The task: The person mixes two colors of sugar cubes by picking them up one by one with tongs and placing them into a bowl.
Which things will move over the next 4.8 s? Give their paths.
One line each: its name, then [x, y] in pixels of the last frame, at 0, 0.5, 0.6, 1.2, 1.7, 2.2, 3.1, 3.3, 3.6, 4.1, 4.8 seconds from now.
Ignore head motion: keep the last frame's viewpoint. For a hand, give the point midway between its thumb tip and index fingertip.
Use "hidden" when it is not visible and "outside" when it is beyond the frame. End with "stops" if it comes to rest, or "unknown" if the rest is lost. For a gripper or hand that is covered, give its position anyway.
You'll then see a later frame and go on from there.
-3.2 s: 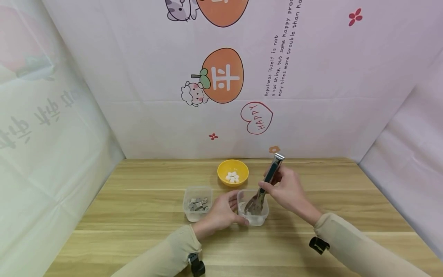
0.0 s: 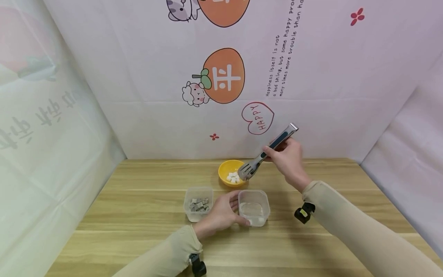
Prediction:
metal tongs with dark teal grip: [268, 152] [259, 148] [258, 149] [260, 148] [268, 156] [271, 175] [264, 189] [264, 189] [263, 187] [258, 188] [258, 185]
right hand: [271, 147] [262, 145] [260, 146] [262, 145] [270, 152] [271, 171] [264, 187] [263, 187] [262, 186] [257, 186] [258, 183]

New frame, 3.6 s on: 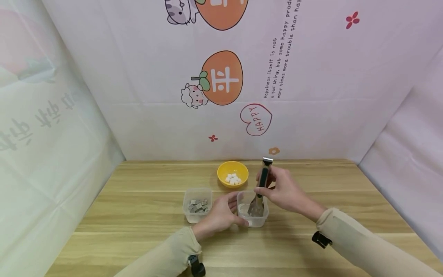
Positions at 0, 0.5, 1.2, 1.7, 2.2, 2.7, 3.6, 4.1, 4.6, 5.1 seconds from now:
metal tongs with dark teal grip: [262, 188] [256, 188] [257, 186] [258, 186] [265, 181] [273, 171] [265, 152] [252, 151] [249, 153] [262, 151]
right hand: [261, 186] [255, 187] [256, 183] [257, 183] [265, 176] [275, 165] [268, 147] [255, 145] [252, 147] [264, 147]

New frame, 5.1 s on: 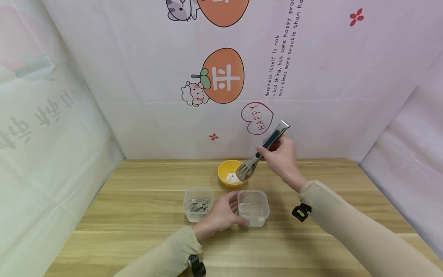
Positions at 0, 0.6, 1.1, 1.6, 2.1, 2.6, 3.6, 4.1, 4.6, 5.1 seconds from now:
metal tongs with dark teal grip: [263, 150] [273, 172] [266, 187] [261, 188] [263, 185] [263, 185] [275, 176] [277, 161] [266, 147] [259, 147]
right hand: [265, 146] [274, 168] [265, 186] [261, 187] [262, 181] [263, 183] [276, 171] [280, 156] [270, 141] [263, 140]

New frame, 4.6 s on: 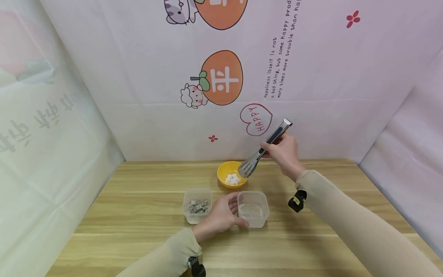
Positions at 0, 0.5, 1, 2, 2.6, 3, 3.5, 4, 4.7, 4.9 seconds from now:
metal tongs with dark teal grip: [265, 148] [258, 148] [260, 147] [282, 169] [298, 181] [309, 195] [310, 217] [310, 227] [311, 195] [299, 184]
right hand: [268, 142] [262, 141] [264, 142] [283, 163] [301, 174] [311, 188] [313, 207] [311, 217] [309, 190] [298, 180]

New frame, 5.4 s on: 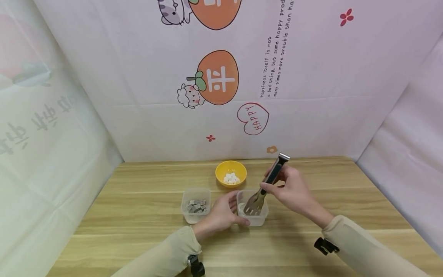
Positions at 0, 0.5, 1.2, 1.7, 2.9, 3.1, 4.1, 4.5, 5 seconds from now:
metal tongs with dark teal grip: [267, 184] [261, 187] [263, 186] [261, 187] [274, 172] [276, 166] [260, 147] [256, 149] [266, 152]
right hand: [268, 181] [260, 184] [263, 183] [262, 185] [276, 167] [278, 160] [263, 144] [260, 144] [268, 147]

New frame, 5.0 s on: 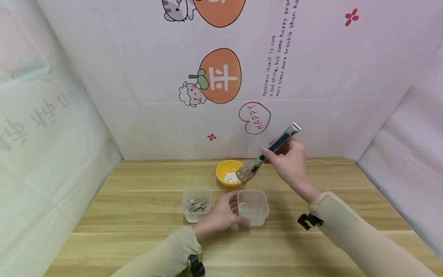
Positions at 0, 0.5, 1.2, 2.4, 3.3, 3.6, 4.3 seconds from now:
metal tongs with dark teal grip: [269, 152] [294, 178] [295, 217] [297, 234] [292, 231] [289, 228] [279, 225]
clear square plastic container: [253, 208] [253, 208] [254, 208] [273, 208] stops
left hand: [251, 206] [251, 207] [251, 207] [270, 207] [254, 186] [215, 180] [192, 201]
right hand: [270, 147] [295, 172] [296, 210] [295, 228] [291, 224] [288, 220] [280, 219]

